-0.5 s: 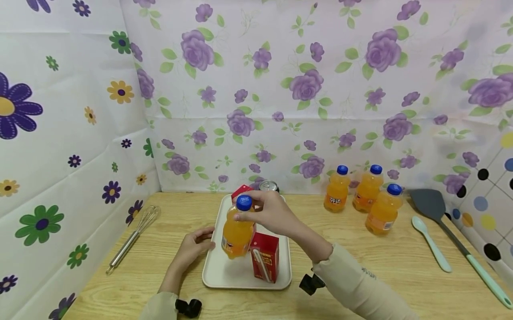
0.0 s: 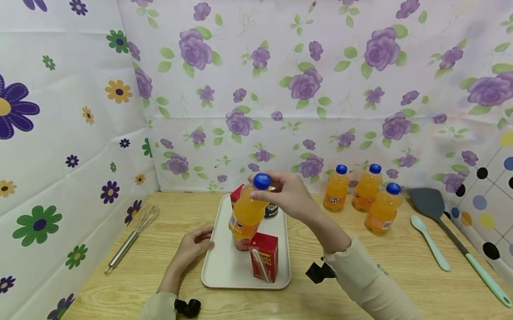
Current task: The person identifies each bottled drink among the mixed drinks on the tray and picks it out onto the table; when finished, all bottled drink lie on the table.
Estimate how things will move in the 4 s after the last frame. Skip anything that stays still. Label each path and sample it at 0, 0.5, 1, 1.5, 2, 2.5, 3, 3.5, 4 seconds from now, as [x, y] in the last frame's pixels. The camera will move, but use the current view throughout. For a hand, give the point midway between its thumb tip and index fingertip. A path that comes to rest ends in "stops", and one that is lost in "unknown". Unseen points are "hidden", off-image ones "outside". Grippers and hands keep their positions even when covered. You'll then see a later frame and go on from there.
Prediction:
orange soda bottle with blue cap: [249, 211] [270, 189] [303, 177] [328, 195] [342, 207] [346, 210] stops
right hand: [247, 186] [273, 164] [305, 153] [323, 173] [336, 186] [341, 187] [341, 188] [342, 187] [334, 181]

